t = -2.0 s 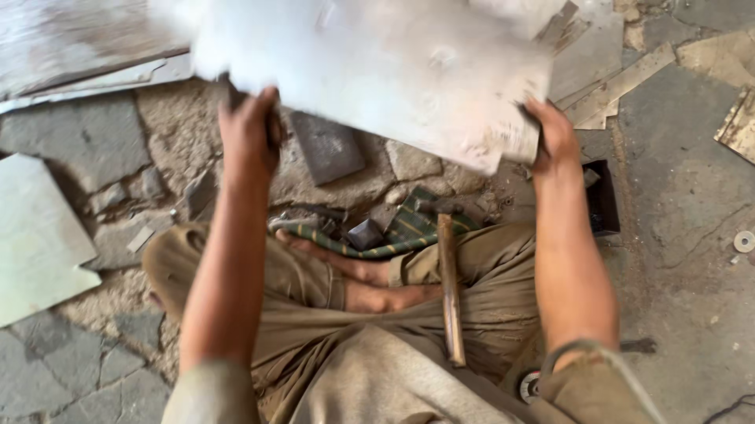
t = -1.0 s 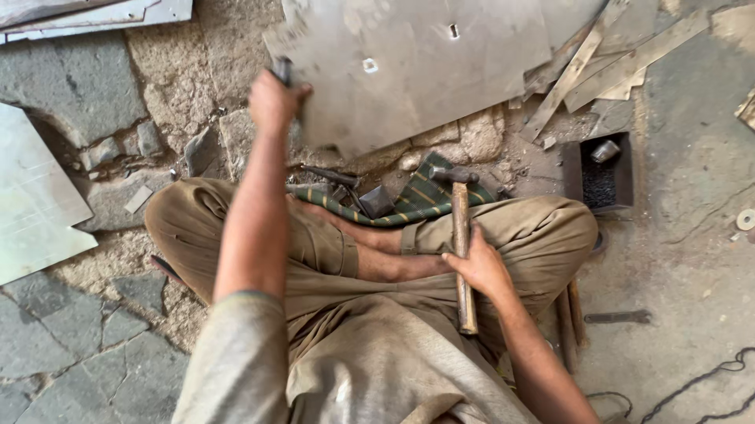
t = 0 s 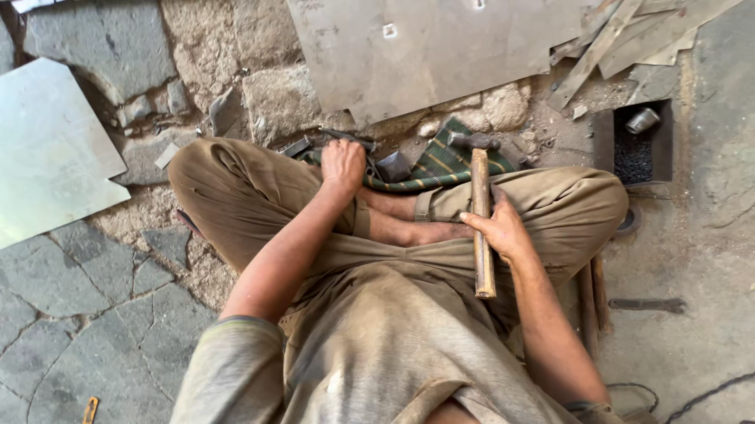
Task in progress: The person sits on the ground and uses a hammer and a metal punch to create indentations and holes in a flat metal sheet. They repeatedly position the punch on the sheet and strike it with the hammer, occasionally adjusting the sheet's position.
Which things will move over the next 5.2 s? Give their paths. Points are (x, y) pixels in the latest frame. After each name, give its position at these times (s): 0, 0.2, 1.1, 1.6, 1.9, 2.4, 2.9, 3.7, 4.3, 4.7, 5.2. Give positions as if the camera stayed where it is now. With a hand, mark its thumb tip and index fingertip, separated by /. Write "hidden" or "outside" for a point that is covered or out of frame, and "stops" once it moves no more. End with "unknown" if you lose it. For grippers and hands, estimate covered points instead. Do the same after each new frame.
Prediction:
ball-peen hammer with wooden handle: (481, 210) (485, 200) (482, 78) (646, 63) (492, 50) (571, 186) (586, 179) (509, 168) (511, 168) (512, 165) (508, 127)
large notched metal sheet with two holes: (434, 26) (434, 26) (434, 26) (434, 26) (434, 26) (445, 5) outside (440, 41) (440, 36) (444, 30) (444, 47)
short steel punch: (334, 138) (357, 138) (396, 3) (401, 14) outside hidden hidden hidden hidden hidden hidden
left hand: (357, 153)/(354, 154) (358, 149)/(350, 145) (406, 6)/outside (410, 23)/(400, 4) (393, 1)/outside (404, 96)/(415, 69) outside (373, 64)/(389, 58) (370, 59)/(380, 52) (392, 58)/(400, 47) (409, 112)/(370, 55)
right hand: (464, 215)/(482, 186) (474, 205)/(468, 201) (469, 138)/(480, 128) (493, 104)/(501, 76) (498, 113)/(489, 128) (559, 200)/(534, 211) (567, 192)/(538, 205) (509, 170)/(489, 188) (517, 166)/(493, 184) (523, 162)/(497, 181) (507, 144)/(503, 149)

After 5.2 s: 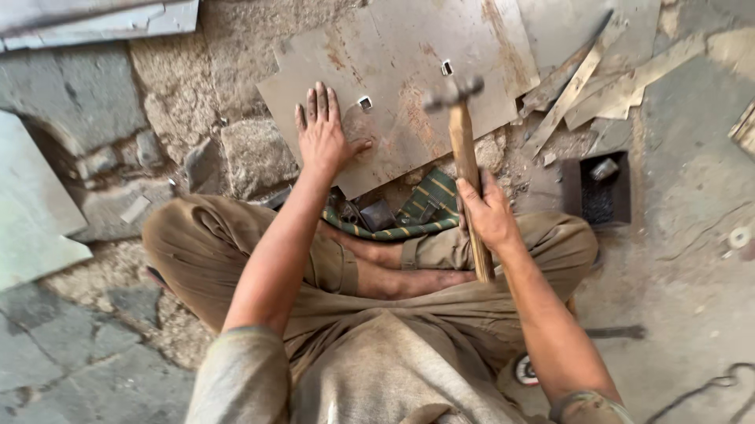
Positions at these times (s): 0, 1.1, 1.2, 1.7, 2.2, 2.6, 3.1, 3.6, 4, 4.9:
ball-peen hammer with wooden handle: (467, 171) (420, 138) (421, 133) (409, 126) (416, 135) (441, 153) (439, 173) (416, 172) (432, 166) (451, 164)
large notched metal sheet with two holes: (403, 87) (403, 87) (403, 87) (403, 87) (402, 86) (349, 90) (290, 85) stops
left hand: (370, 145)/(330, 89) (374, 145)/(330, 84) (375, 145)/(331, 84) (374, 143)/(331, 84) (337, 140)/(290, 101) (230, 107)/(196, 103) (353, 97)/(340, 91) (324, 89)/(327, 90) (327, 83)/(328, 84) (347, 119)/(342, 106)
right hand: (466, 181)/(462, 184) (422, 153)/(434, 156) (424, 147)/(434, 149) (412, 142)/(426, 140) (419, 145)/(430, 161) (449, 156)/(441, 178) (444, 170)/(436, 190) (422, 164)/(417, 183) (423, 157)/(419, 179) (439, 153)/(439, 172)

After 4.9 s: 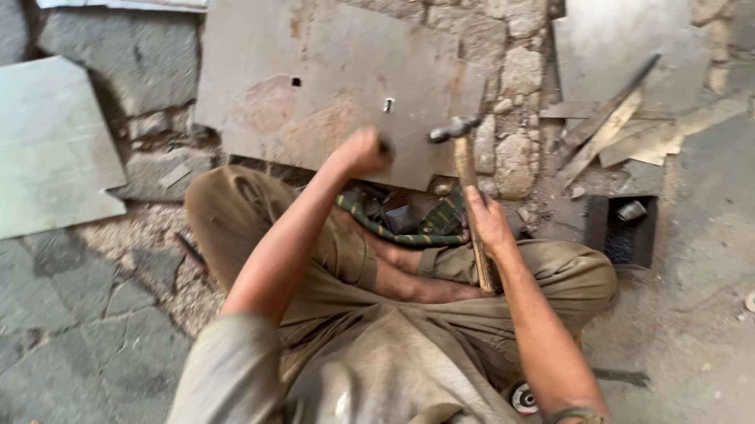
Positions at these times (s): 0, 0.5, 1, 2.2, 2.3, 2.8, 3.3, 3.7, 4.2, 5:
ball-peen hammer with wooden handle: (472, 198) (437, 139) (443, 147) (424, 147) (430, 156) (465, 257) (426, 259) (426, 259) (504, 220) (521, 235)
large notched metal sheet with two holes: (339, 92) (339, 92) (339, 92) (339, 92) (339, 92) (347, 94) (425, 97) (654, 53) (673, 43) (707, 24)
smaller metal sheet with clipped corners: (50, 147) (50, 147) (50, 147) (50, 147) (50, 147) (50, 147) (50, 147) (50, 147) outside (208, 16)
left hand: (387, 137)/(383, 124) (401, 148)/(377, 75) (403, 147)/(381, 72) (402, 143)/(382, 70) (400, 144)/(379, 76) (338, 158)/(335, 160) (431, 108)/(427, 116) outside/(737, 57) (84, 148)/(90, 153) (245, 53)/(232, 53)
right hand: (471, 186)/(465, 204) (448, 153)/(456, 153) (445, 167)/(450, 166) (439, 173)/(450, 173) (450, 179)/(452, 184) (502, 213)/(521, 191) (476, 203)/(483, 181) (605, 112)/(597, 105) (507, 186)/(535, 173) (510, 205)/(514, 205)

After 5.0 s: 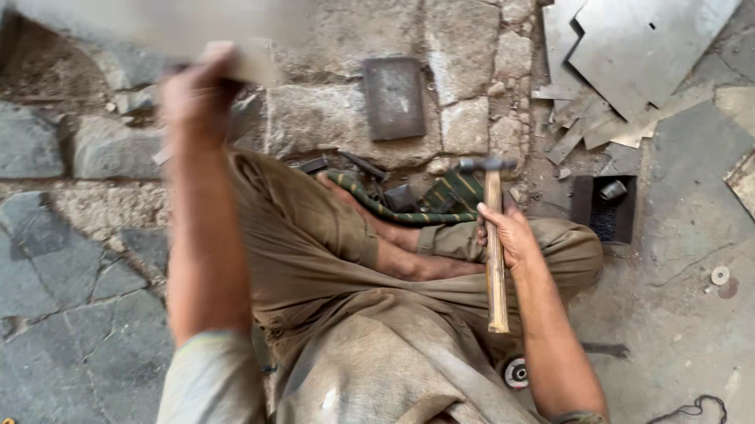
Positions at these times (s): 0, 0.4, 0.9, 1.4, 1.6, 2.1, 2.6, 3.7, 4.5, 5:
ball-peen hammer with wooden handle: (494, 236) (487, 148) (430, 133) (421, 156) (441, 166) (460, 180) (496, 208) (498, 253) (499, 246) (491, 249)
smaller metal sheet with clipped corners: (189, 26) (420, 57) (422, 51) (427, 55) (426, 42) (349, 20) outside (451, 93) (432, 89) (435, 78)
flat steel chisel punch: (309, 166) (309, 166) (309, 166) (309, 166) (309, 166) (309, 166) (309, 166) (309, 166) (309, 166) (317, 179)
dark rectangular steel anvil block: (394, 98) (394, 98) (394, 98) (394, 98) (394, 98) (394, 98) (407, 101) (339, 53) hidden hidden
left hand: (225, 62)/(211, 61) (370, 96)/(352, 88) (375, 87)/(352, 75) (378, 91)/(355, 76) (370, 88)/(345, 76) (309, 92)/(268, 98) (358, 71)/(339, 59) (356, 131)/(338, 123) (370, 123)/(345, 128) (301, 174)/(297, 171)
right hand: (484, 208)/(487, 207) (484, 165)/(501, 131) (435, 153)/(443, 121) (422, 170)/(432, 134) (443, 182)/(451, 155) (443, 181)/(469, 156) (376, 141)/(423, 99) (482, 247)/(506, 223) (481, 240)/(501, 220) (471, 239)/(493, 221)

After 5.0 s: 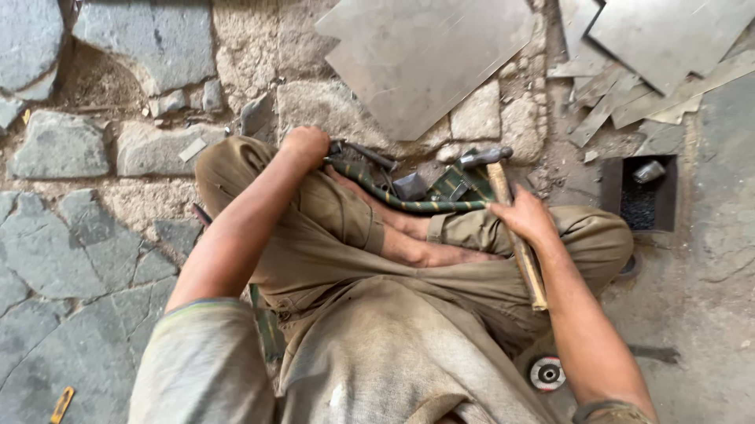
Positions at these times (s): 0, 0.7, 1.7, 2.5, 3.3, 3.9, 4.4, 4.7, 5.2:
ball-peen hammer with wooden handle: (512, 220) (590, 165) (505, 172) (619, 106) (494, 169) (658, 161) (538, 80) (508, 141) (538, 80)
flat steel chisel punch: (330, 147) (383, 33) (392, 47) (403, 37) (392, 29) (415, 33) (384, 29) stops
left hand: (324, 148)/(321, 145) (387, 33)/(386, 26) (397, 47)/(396, 45) (410, 62)/(406, 48) (402, 46)/(401, 35) (417, 55)/(418, 37) (388, 32)/(387, 26) (385, 34)/(384, 26) (396, 42)/(396, 34)
right hand: (492, 210)/(518, 192) (528, 220)/(538, 206) (487, 222)/(497, 213) (577, 120)/(555, 115) (500, 197)/(491, 210) (679, 158)/(636, 145) (529, 138)/(525, 147) (508, 177)/(502, 186) (530, 148)/(519, 151)

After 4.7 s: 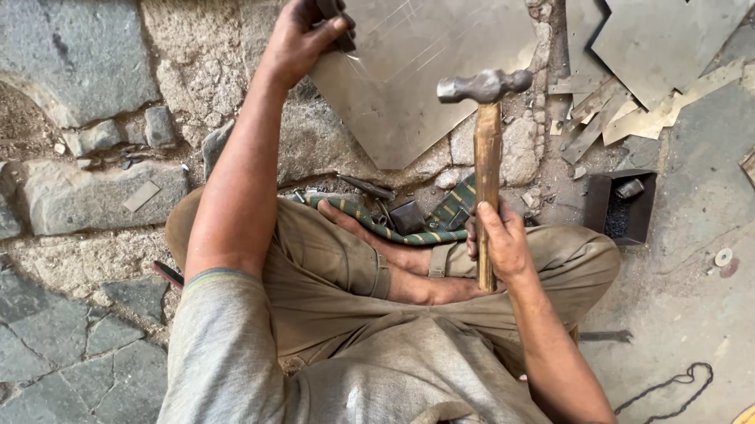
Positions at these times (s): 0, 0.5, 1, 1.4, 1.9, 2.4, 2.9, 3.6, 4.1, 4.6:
ball-peen hammer with wooden handle: (487, 171) (538, 129) (431, 79) (552, 219) (540, 224) (529, 231) (502, 209) (471, 188) (702, 240) (527, 135)
smaller metal sheet with clipped corners: (419, 61) (419, 61) (419, 61) (419, 61) outside (408, 64) (430, 71) stops
flat steel chisel punch: (337, 26) (344, 28) (344, 18) (283, 35) outside (279, 51) outside (340, 0) (364, 3) (337, 0)
left hand: (337, 21)/(335, 8) (352, 33)/(352, 20) (354, 43)/(351, 26) (307, 58)/(298, 49) outside (297, 69)/(277, 74) outside (360, 19)/outside (380, 25)/(368, 3) (359, 13)/outside
right hand: (484, 205)/(476, 210) (520, 198)/(504, 193) (462, 146)/(464, 152) (548, 236)/(534, 243) (536, 231)/(520, 240) (526, 242)/(514, 250) (500, 231)/(488, 237) (473, 215)/(465, 221) (651, 195)/(616, 181) (515, 197)/(496, 197)

